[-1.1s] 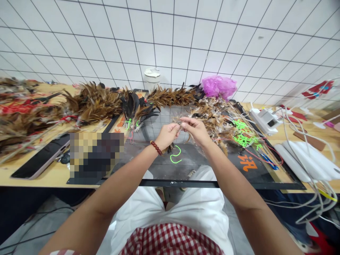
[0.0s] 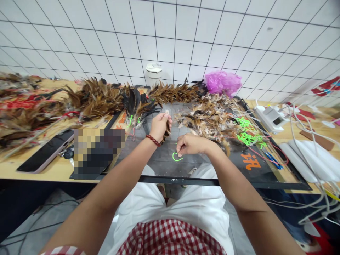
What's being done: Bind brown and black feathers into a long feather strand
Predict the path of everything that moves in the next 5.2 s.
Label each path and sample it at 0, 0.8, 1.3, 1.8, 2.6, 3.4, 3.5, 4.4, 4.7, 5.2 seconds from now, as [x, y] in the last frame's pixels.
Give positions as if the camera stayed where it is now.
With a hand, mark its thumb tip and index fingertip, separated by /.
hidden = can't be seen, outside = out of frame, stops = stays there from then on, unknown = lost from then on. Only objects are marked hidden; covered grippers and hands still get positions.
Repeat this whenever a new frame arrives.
brown feather bunch: [167, 127] [172, 135] [173, 133] [174, 140] [174, 140] [174, 137] [175, 135] [179, 133] [181, 134] [186, 137]
neon green cord: [176, 154] hidden hidden [187, 131] hidden [176, 114] [176, 114] [173, 120] [179, 119] [181, 121]
left hand: [170, 112]/[171, 118] [186, 125]/[181, 131] [183, 124]/[179, 129] [188, 136]/[184, 142] [184, 127]/[181, 135] [178, 120]/[179, 126] [177, 119]/[178, 126] [182, 120]/[181, 123] [182, 123]/[179, 130] [186, 133]/[183, 138]
right hand: [182, 155]/[180, 155] [183, 124]/[182, 120] [186, 125]/[185, 123] [187, 125]/[185, 128] [184, 123]/[185, 125] [178, 126]/[179, 125] [179, 126]/[181, 127] [184, 123]/[184, 123] [184, 123]/[188, 126] [181, 128]/[185, 130]

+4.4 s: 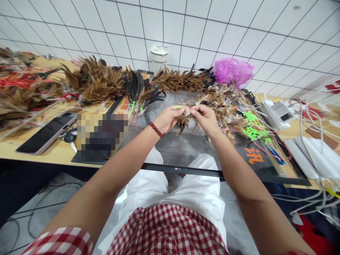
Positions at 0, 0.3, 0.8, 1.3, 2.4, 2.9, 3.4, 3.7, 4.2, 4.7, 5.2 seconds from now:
brown feather bunch: [183, 122] [185, 123] [192, 126] [195, 126] [191, 117] [191, 112] [190, 109] [189, 104] [183, 102] [152, 94] [154, 104]
neon green cord: [178, 108] [184, 107] [186, 110] [188, 112] [187, 114] [184, 112] [186, 112] [187, 109] [182, 116] [150, 112] [142, 118]
left hand: [188, 109]/[187, 112] [187, 111]/[184, 119] [191, 123]/[187, 128] [190, 116]/[186, 125] [188, 115]/[187, 116] [186, 112]/[188, 113] [182, 112]/[185, 115] [180, 111]/[177, 114] [183, 111]/[176, 109] [150, 108]/[148, 106] [172, 109]/[172, 107]
right hand: [190, 112]/[190, 112] [190, 112]/[193, 115] [186, 117]/[190, 119] [191, 116]/[190, 116] [186, 120]/[185, 108] [189, 112]/[186, 109] [194, 110]/[190, 111] [197, 109]/[194, 108] [186, 120]/[183, 116] [186, 122]/[182, 117] [183, 122]/[180, 122]

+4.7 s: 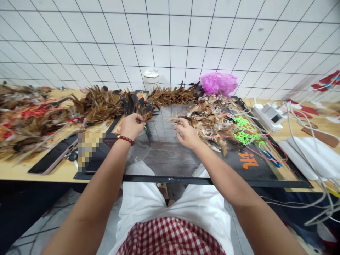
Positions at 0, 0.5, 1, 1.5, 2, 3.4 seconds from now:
brown feather bunch: [145, 112] [148, 120] stops
neon green cord: [144, 127] [137, 133] stops
long thin brown feather: hidden hidden [178, 120] [167, 119] [165, 117] [164, 118]
left hand: [145, 124]/[143, 122] [165, 122]/[165, 121] [179, 122]/[177, 119] [166, 117]/[164, 114] [168, 117]/[166, 115] [174, 118]/[174, 117]
right hand: [178, 133]/[174, 129] [176, 134]/[174, 134] [185, 128]/[183, 128] [178, 120]/[172, 114] [193, 125]/[191, 128] unknown

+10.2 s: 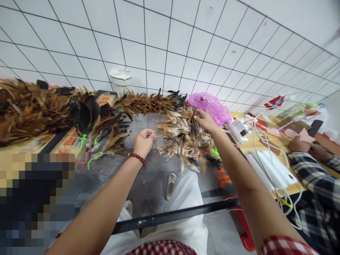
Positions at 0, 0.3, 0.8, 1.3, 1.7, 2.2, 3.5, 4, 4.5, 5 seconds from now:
long thin brown feather: [140, 134] [139, 133] [138, 131] [157, 140] [154, 138] [154, 141] [154, 139] [157, 141] [158, 141] [161, 144]
left hand: [154, 135]/[154, 133] [154, 135]/[155, 132] [152, 133]/[153, 130] [170, 146]/[171, 141] [166, 141]/[166, 144] [168, 143]/[168, 145] [163, 137]/[160, 139] [165, 140]/[164, 142] [167, 141]/[165, 142] [171, 144]/[167, 143]
right hand: [194, 117]/[193, 111] [182, 128]/[182, 121] [171, 148]/[170, 149] [174, 143]/[175, 144] [182, 140]/[179, 137] [176, 141]/[176, 144] [176, 151]/[171, 151] [176, 147]/[174, 147] [171, 145]/[173, 147] [165, 153]/[168, 147]

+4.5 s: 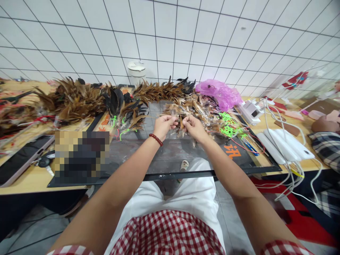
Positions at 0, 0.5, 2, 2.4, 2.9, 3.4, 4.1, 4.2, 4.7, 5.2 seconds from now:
long thin brown feather: [170, 118] [173, 120] [180, 125] [180, 125] [172, 118] [173, 122] [178, 128] [177, 127] [177, 128] [173, 120]
left hand: [178, 118]/[177, 120] [181, 120]/[178, 120] [188, 128]/[185, 130] [187, 128]/[186, 130] [177, 114]/[175, 116] [175, 118]/[174, 120] [183, 129]/[179, 132] [183, 130]/[178, 132] [181, 133]/[178, 134] [174, 116]/[172, 119]
right hand: [182, 122]/[183, 124] [177, 125]/[179, 123] [182, 121]/[185, 125] [182, 123]/[187, 126] [180, 130]/[178, 130] [179, 130]/[176, 130] [182, 127]/[180, 129] [181, 127]/[179, 129] [180, 127]/[178, 129] [175, 142]/[176, 145]

